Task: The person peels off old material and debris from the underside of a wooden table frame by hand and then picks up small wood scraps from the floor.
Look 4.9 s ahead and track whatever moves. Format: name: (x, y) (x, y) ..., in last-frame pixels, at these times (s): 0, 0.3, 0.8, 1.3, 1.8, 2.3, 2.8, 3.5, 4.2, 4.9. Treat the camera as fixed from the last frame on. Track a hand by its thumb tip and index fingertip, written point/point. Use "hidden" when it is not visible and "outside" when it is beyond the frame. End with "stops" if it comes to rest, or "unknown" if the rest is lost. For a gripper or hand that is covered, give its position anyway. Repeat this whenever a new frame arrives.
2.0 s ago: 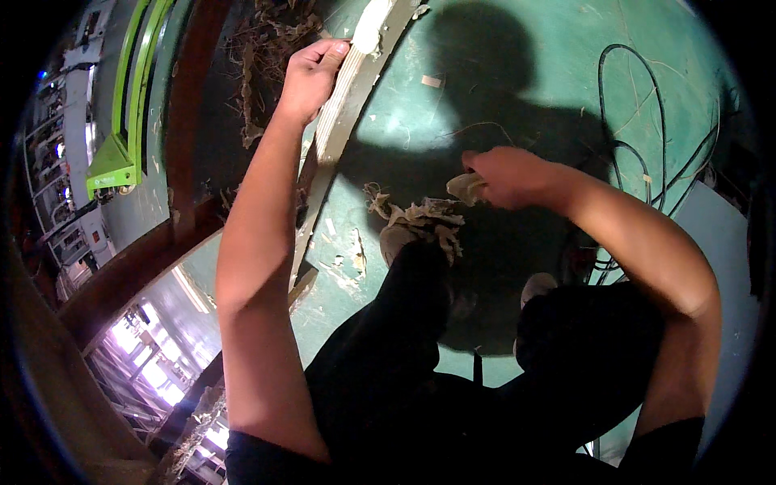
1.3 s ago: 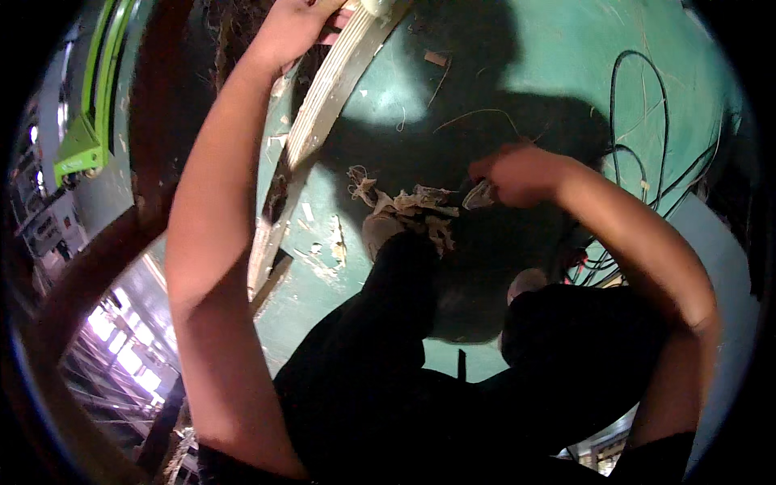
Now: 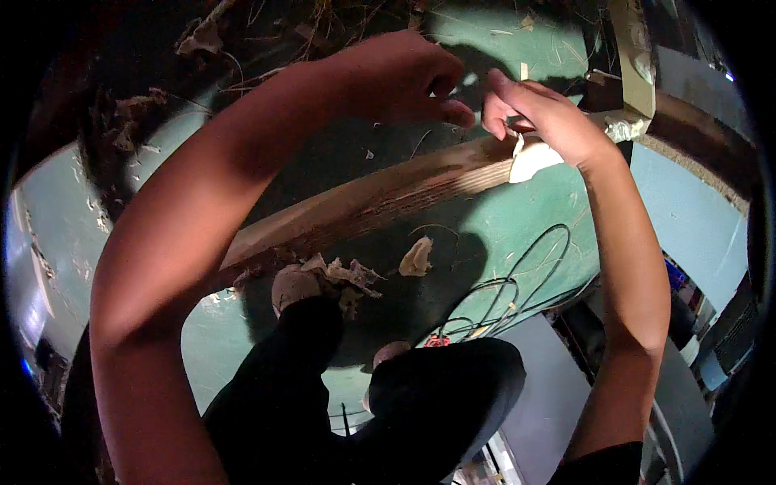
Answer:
white fabric scrap with trailing thread: (531, 159) (525, 156) (515, 163) (522, 148) (520, 156) (511, 154) (510, 157) (500, 139) (506, 172) (510, 202)
left hand: (452, 110)/(432, 89) (480, 109)/(459, 102) (470, 120)/(482, 117) (460, 129)/(465, 124) (479, 123)/(470, 127) (461, 136)/(458, 128) (476, 143)/(471, 133) (497, 155)/(487, 139) (512, 166)/(508, 141) (490, 195)/(513, 183)
right hand: (487, 79)/(505, 134) (484, 98)/(503, 135) (473, 103)/(471, 119) (476, 103)/(468, 101) (481, 110)/(479, 112) (477, 116)/(480, 108) (493, 115)/(493, 111) (487, 117)/(482, 94) (493, 112)/(511, 106) (513, 222)/(530, 208)

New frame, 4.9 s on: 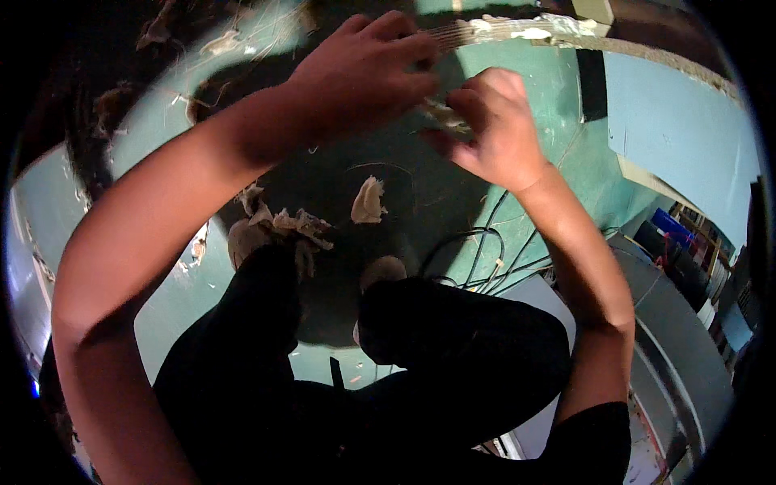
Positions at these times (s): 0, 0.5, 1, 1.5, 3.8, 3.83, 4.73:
white fabric scrap with trailing thread: (445, 116) (412, 123) (423, 121) stops
left hand: (403, 101)/(421, 80) (398, 83)/(433, 66) (444, 57)/(451, 42) (441, 46)/(438, 35) (407, 39)/(398, 47) (407, 39)/(399, 47) (398, 19)/(402, 23)
right hand: (440, 129)/(453, 106) (446, 142)/(441, 129) (487, 34)/(477, 12) (481, 29)/(475, 27) (431, 66)/(425, 69) (431, 68)/(425, 72) (390, 109)/(403, 107)

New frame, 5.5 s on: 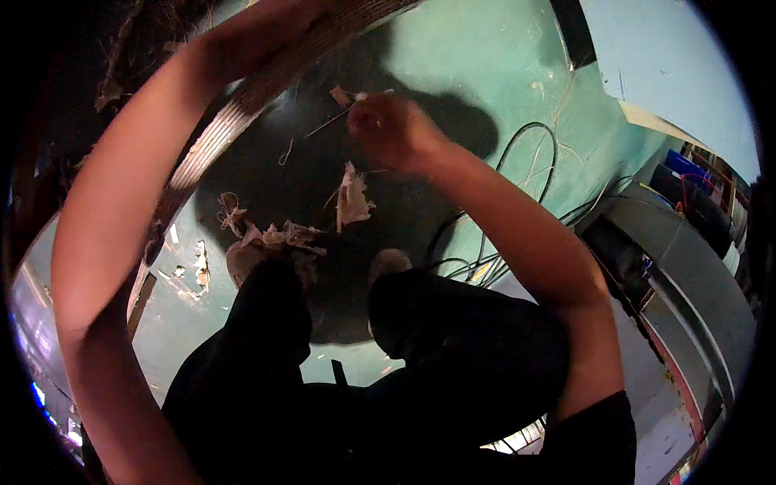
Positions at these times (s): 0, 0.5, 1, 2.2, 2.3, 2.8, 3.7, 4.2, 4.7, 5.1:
left hand: (356, 13)/(372, 16) outside/(369, 2) (381, 7)/outside outside outside (419, 2)/outside (420, 1)/outside (417, 12)/outside outside outside
right hand: (358, 133)/(358, 130) (404, 111)/(394, 84) (475, 4)/outside outside outside outside outside outside outside (424, 3)/outside

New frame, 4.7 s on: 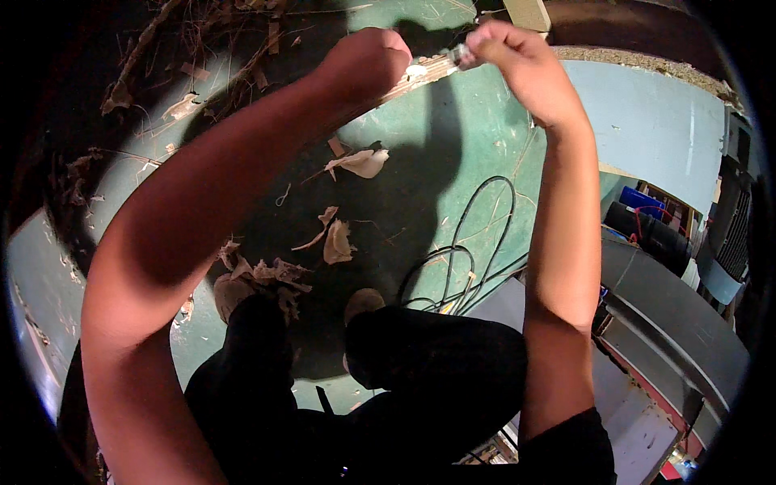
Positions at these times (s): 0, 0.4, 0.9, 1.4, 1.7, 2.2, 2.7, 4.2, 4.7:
left hand: (403, 65)/(405, 69) (393, 62)/(402, 68) (389, 63)/(391, 70) (387, 64)/(392, 75) (395, 68)/(392, 77) (398, 70)/(389, 74) (344, 81)/(339, 77) (368, 79)/(370, 84) (415, 71)/(409, 70)
right hand: (472, 54)/(469, 60) (428, 83)/(417, 60) (413, 83)/(412, 67) (429, 66)/(425, 59) (434, 59)/(421, 48) (422, 73)/(409, 67) (410, 73)/(411, 66) (489, 36)/(481, 47) (487, 57)/(474, 81)

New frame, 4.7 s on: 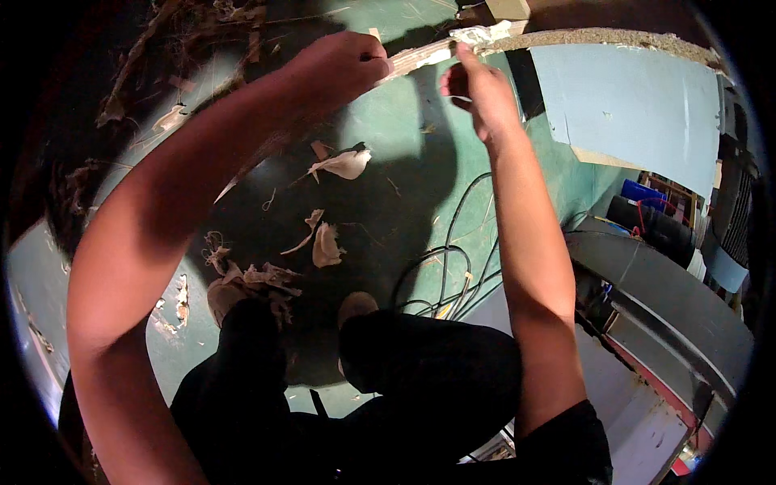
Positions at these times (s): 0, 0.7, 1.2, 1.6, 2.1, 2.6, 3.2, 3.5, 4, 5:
left hand: (383, 67)/(380, 68) (384, 81)/(387, 60) (384, 79)/(390, 59) (383, 81)/(389, 61) (378, 71)/(385, 60) (374, 81)/(381, 69) (359, 75)/(369, 61) (361, 71)/(370, 64) (360, 73)/(371, 68) (367, 73)/(370, 70)
right hand: (459, 47)/(449, 73) (451, 41)/(443, 65) (443, 45)/(439, 62) (481, 42)/(475, 54) (463, 45)/(455, 53) (453, 44)/(452, 59) (389, 84)/(387, 76) (412, 84)/(409, 79) (433, 85)/(437, 72) (412, 71)/(419, 62)

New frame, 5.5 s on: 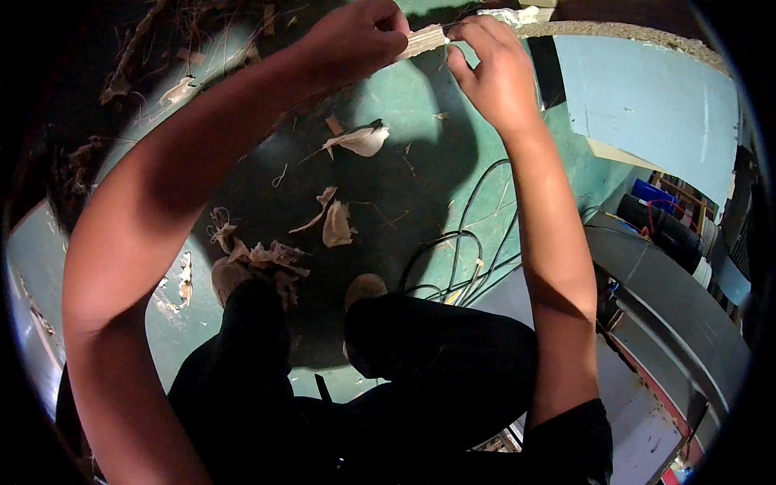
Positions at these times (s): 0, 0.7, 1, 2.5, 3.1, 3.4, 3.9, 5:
left hand: (392, 45)/(396, 44) (406, 38)/(389, 48) (408, 39)/(393, 49) (394, 44)/(397, 41) (395, 49)/(400, 42) (398, 52)/(402, 39) (397, 57)/(431, 43) (353, 47)/(393, 23)
right hand: (455, 48)/(458, 36) (451, 47)/(458, 38) (456, 52)/(455, 32) (455, 35)/(460, 38) (444, 34)/(475, 54) (448, 32)/(465, 45) (498, 47)/(493, 57) (377, 288)/(362, 278)

